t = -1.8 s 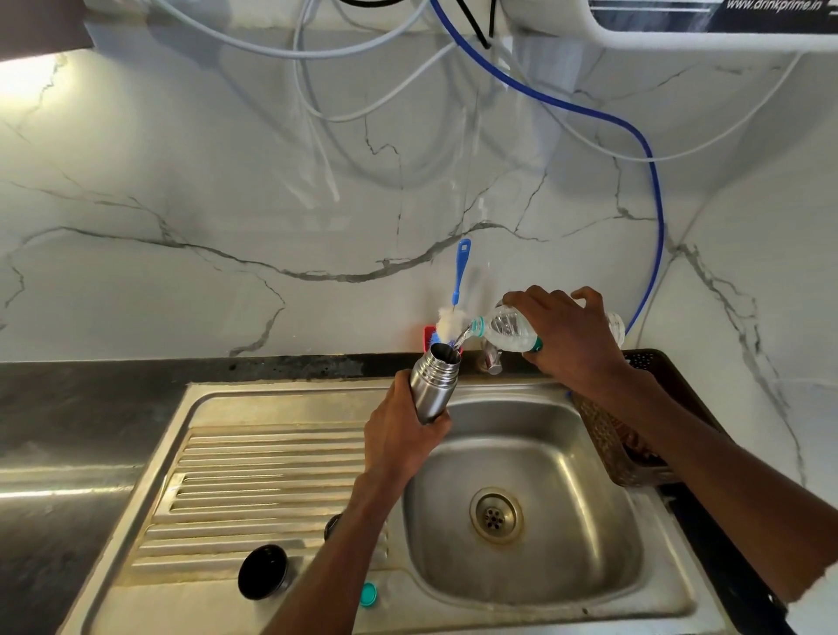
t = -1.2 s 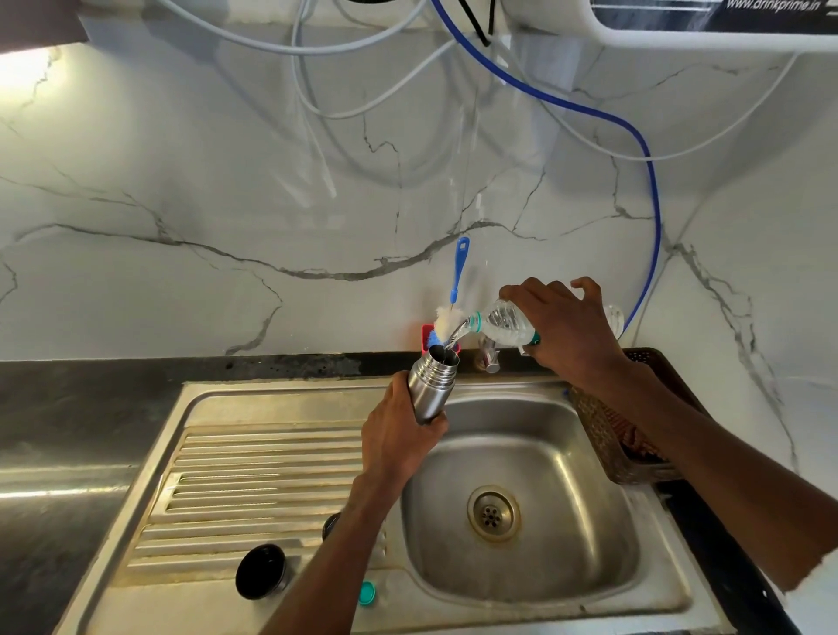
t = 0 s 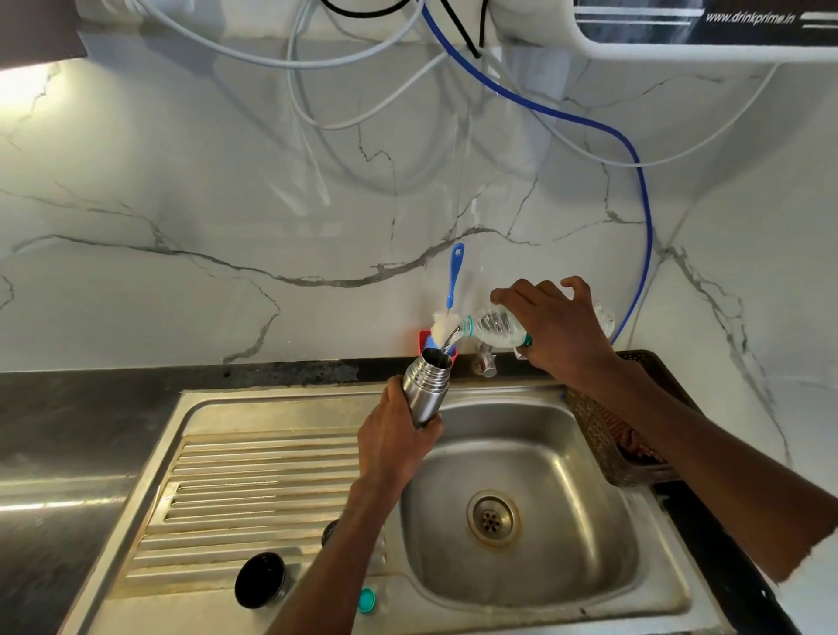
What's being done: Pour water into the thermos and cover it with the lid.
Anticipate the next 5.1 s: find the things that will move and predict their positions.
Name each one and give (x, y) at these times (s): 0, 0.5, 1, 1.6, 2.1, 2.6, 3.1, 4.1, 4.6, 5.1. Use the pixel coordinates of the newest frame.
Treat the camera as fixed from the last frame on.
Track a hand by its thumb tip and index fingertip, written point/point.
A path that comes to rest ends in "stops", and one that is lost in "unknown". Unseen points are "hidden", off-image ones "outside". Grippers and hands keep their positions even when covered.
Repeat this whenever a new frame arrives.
steel thermos flask: (420, 401) (418, 402) (419, 403) (416, 403) (417, 403) (418, 405) (419, 406) (419, 417) (416, 431) (410, 441)
clear plastic water bottle with green label: (537, 326) (538, 327) (538, 328) (529, 327) (531, 322) (534, 320) (534, 319) (538, 321) (536, 322) (497, 328)
left hand: (439, 419)/(406, 380) (437, 422)/(405, 385) (437, 422)/(405, 385) (434, 423)/(402, 388) (434, 421)/(402, 388) (435, 423)/(404, 391) (436, 425)/(404, 391) (438, 438)/(406, 408) (435, 455)/(401, 425) (431, 466)/(396, 437)
right hand: (528, 359)/(500, 299) (531, 360)/(503, 299) (530, 362)/(500, 302) (527, 362)/(493, 304) (526, 358)/(494, 301) (532, 352)/(497, 298) (529, 355)/(495, 299) (537, 352)/(497, 302) (544, 347)/(492, 306) (511, 357)/(452, 324)

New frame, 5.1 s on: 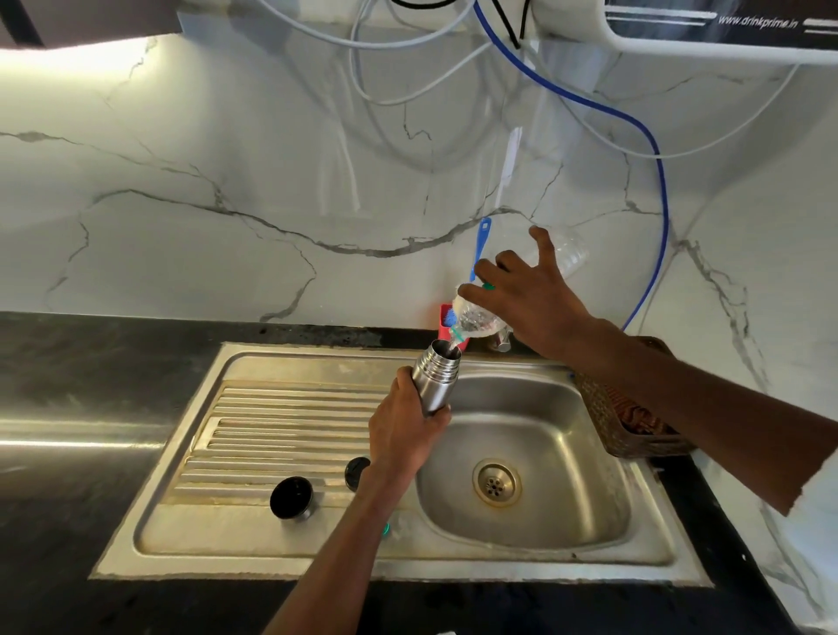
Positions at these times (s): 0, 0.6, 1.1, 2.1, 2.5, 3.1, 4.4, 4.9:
steel thermos flask: (431, 388) (409, 386) (372, 381) (223, 442) stops
clear plastic water bottle with green label: (516, 289) (459, 289) (425, 292) (272, 448) (272, 442) (396, 437) (441, 431) (462, 469)
small teal bottle cap: (386, 529) (386, 529) (386, 529) (386, 529) (386, 529) (386, 529) (398, 397) (409, 402)
left hand: (448, 408)/(419, 381) (427, 404)/(397, 380) (391, 394)/(356, 370) (250, 442)/(206, 424) (258, 441)/(209, 419) (372, 482)/(375, 474) (390, 403)/(393, 393) (402, 404)/(405, 396)
right hand: (526, 317)/(477, 283) (471, 311)/(431, 296) (440, 328)/(391, 282) (264, 449)/(297, 416) (262, 452)/(294, 405) (376, 444)/(401, 406) (415, 449)/(439, 402) (436, 439)/(427, 450)

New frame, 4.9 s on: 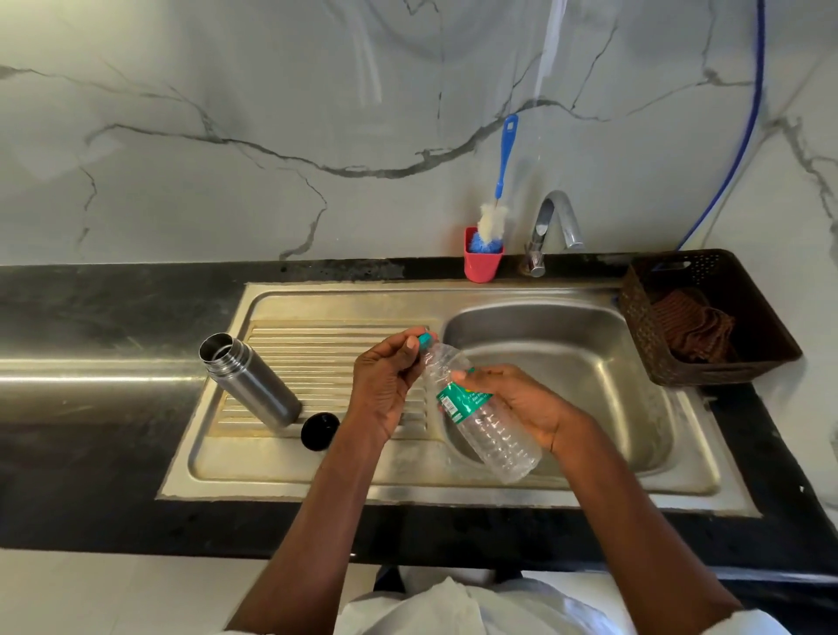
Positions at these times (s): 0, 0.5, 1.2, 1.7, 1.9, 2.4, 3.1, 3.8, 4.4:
clear plastic water bottle with green label: (479, 414) (492, 373) (439, 403) (435, 299) (426, 259) (423, 236) stops
small teal bottle cap: (424, 342) (425, 329) (416, 340) (443, 249) (431, 217) (430, 205) (437, 199) (431, 194) (431, 194)
black thermos stopper: (387, 408) (387, 408) (387, 408) (387, 408) (387, 408) (387, 408) (387, 408) (387, 408) (397, 356)
left hand: (418, 343)/(422, 334) (418, 332)/(418, 326) (406, 386)/(416, 381) (395, 334)/(381, 316) (406, 324)/(386, 292) (413, 327)/(394, 299) (415, 329)/(394, 300) (387, 328)/(379, 325) (319, 394)/(333, 388)
right hand: (454, 380)/(448, 389) (509, 356)/(489, 378) (428, 431)/(433, 396) (424, 321)/(450, 298) (417, 279)/(446, 262) (422, 260)/(444, 254) (423, 270)/(455, 260) (381, 393)/(389, 369) (379, 364)/(396, 339)

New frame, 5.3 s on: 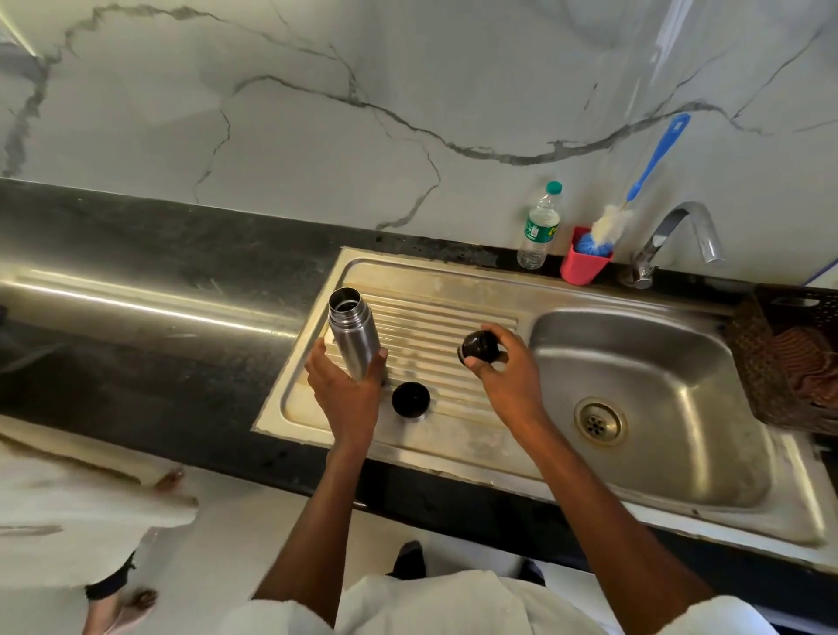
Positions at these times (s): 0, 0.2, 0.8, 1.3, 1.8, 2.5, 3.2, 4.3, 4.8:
steel thermos flask: (356, 340) (358, 334) (472, 308) (532, 316) (537, 323) (546, 334) (542, 339) (541, 339) (504, 338)
black thermos stopper: (479, 348) (459, 326) (530, 245) (575, 281) (585, 290) (595, 299) (594, 304) (585, 306) (574, 318)
left hand: (386, 350)/(328, 341) (388, 343)/(352, 323) (485, 333)/(461, 295) (551, 338)/(526, 293) (557, 347)/(532, 302) (569, 359)/(543, 317) (566, 362)/(541, 319) (567, 360)/(545, 319) (538, 358)/(525, 309)
right hand: (467, 360)/(483, 328) (447, 340)/(464, 301) (532, 277)/(539, 213) (575, 310)/(571, 251) (581, 309)/(580, 263) (586, 317)/(590, 273) (578, 312)/(597, 277) (576, 319)/(575, 281) (578, 284)/(598, 295)

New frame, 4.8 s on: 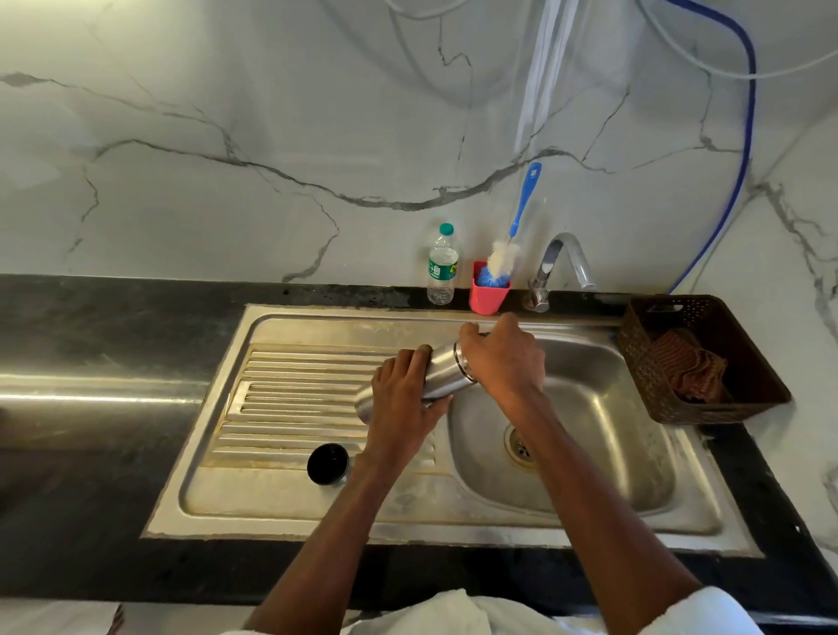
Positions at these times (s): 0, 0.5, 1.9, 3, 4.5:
steel thermos flask: (414, 384) (350, 370) (391, 364) (424, 392) (408, 416)
black thermos stopper: (473, 356) (416, 331) (402, 323) hidden hidden
steel cup lid with black interior: (329, 465) hidden (494, 322) (485, 354) (468, 387)
left hand: (447, 400)/(428, 353) (384, 389)/(364, 339) (413, 377)/(385, 345) (455, 406)/(443, 354) (439, 436)/(429, 382)
right hand: (469, 324)/(492, 331) (399, 305)/(418, 329) (464, 336)/(501, 307) (486, 370)/(487, 327) (463, 376)/(475, 364)

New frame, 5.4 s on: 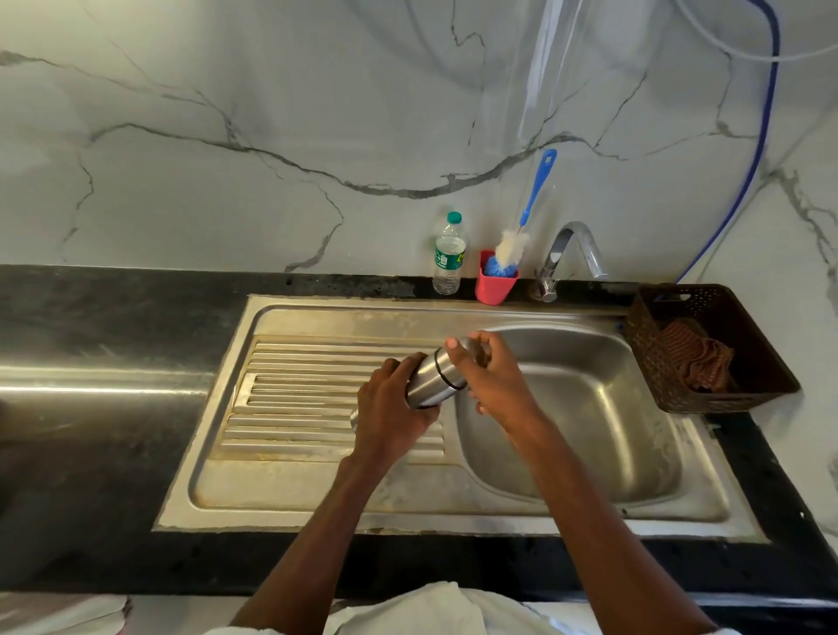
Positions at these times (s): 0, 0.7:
steel thermos flask: (411, 391) (344, 361)
steel cup lid with black interior: (456, 364) (341, 322)
left hand: (438, 408)/(422, 357) (368, 365)/(338, 339)
right hand: (451, 336)/(461, 338) (397, 357)/(395, 345)

